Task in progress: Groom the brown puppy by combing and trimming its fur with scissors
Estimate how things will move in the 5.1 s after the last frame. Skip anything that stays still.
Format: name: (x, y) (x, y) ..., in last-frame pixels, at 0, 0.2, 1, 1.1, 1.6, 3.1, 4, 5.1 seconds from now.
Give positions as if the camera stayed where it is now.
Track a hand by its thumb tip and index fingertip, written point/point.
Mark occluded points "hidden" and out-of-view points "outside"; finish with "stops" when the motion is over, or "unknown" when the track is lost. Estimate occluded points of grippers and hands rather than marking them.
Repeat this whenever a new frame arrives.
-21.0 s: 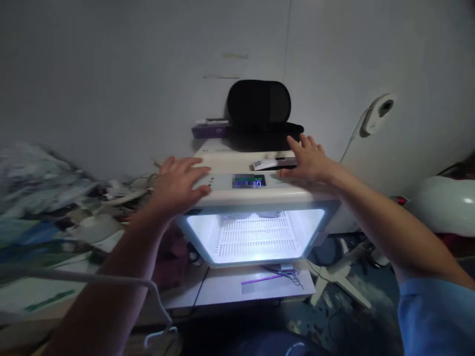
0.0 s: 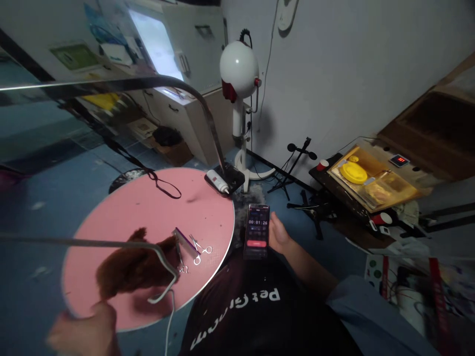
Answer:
black smartphone: (257, 231) (248, 239) (251, 248) (249, 249) (249, 247) (251, 247) (254, 246) (259, 250)
right hand: (268, 211)/(251, 217) (260, 213)/(239, 224) (263, 218)/(241, 229) (262, 220)/(239, 230) (254, 228)/(243, 233) (251, 245)/(247, 238) (255, 232)/(252, 234) (265, 227)/(249, 234)

